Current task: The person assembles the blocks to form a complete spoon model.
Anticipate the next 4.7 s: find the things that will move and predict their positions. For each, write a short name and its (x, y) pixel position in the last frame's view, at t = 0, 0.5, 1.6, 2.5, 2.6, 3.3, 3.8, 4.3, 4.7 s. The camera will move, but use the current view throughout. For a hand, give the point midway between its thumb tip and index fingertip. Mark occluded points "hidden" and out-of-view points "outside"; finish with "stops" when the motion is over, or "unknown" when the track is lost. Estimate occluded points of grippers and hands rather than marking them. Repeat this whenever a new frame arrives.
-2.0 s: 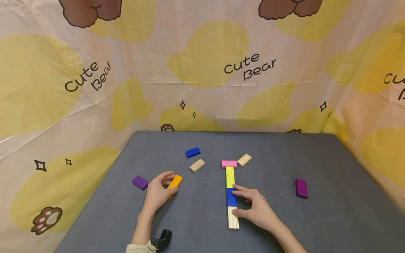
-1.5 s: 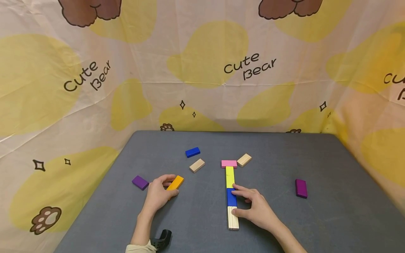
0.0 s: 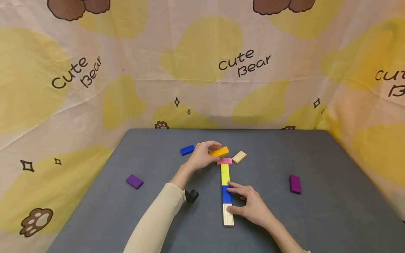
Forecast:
left hand: (217, 152) (220, 150) (220, 153) (217, 153) (217, 153) (217, 152) (217, 154) (216, 172) (221, 188)

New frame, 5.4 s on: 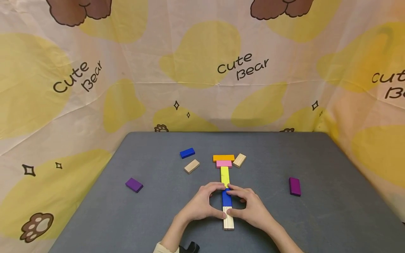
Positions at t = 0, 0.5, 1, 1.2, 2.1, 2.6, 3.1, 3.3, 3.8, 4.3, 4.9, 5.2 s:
small natural wood block: (239, 160) (239, 160) (239, 160) (239, 160) (242, 153) (222, 147) (217, 148) stops
right hand: (222, 203) (222, 203) (230, 190) (238, 177) (239, 155) (220, 148) (215, 149) (215, 149) (213, 148) (212, 148) (215, 146) (221, 144)

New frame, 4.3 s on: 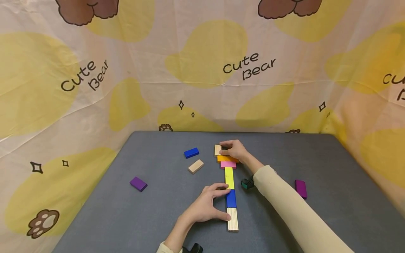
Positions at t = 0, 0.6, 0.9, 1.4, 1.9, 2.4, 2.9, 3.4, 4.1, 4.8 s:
right hand: (217, 148) (220, 146) (226, 145) (240, 152) (262, 166) (292, 178) (297, 187) (297, 190) (296, 190) (295, 187)

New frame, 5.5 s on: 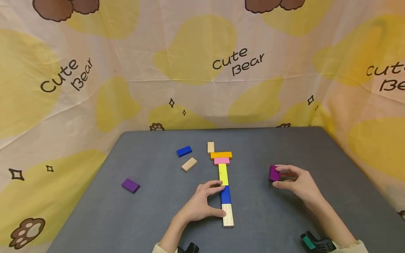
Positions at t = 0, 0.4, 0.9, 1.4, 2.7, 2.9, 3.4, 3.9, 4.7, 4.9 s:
magenta block: (275, 174) (244, 146) (234, 143) (232, 145) (229, 147) stops
right hand: (271, 176) (242, 149) (230, 145) (230, 144) (227, 145) (227, 145) (227, 144) (230, 143) (232, 184) (229, 196)

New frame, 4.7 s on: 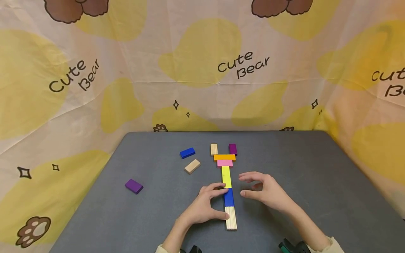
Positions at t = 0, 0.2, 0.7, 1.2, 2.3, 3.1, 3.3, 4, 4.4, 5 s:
violet block: (134, 186) (134, 186) (134, 186) (134, 186) (134, 186) (134, 186) (136, 187) (136, 189) (137, 186) (159, 174)
left hand: (227, 203) (227, 202) (227, 202) (227, 202) (144, 177) (129, 184) (131, 186) (131, 187) (131, 186) (153, 176)
right hand: (236, 186) (233, 198) (229, 210) stops

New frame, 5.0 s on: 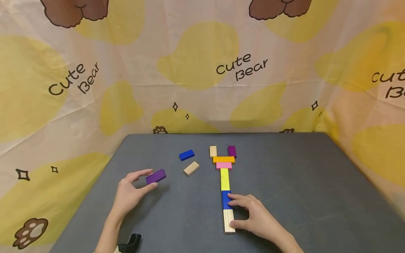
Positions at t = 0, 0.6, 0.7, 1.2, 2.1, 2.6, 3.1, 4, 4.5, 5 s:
violet block: (156, 176) (208, 161) (212, 158) (220, 153) (223, 152) stops
left hand: (151, 178) (205, 161) (207, 159) (216, 152) (219, 150) (219, 150) (219, 150) (218, 151) (210, 154) (184, 164)

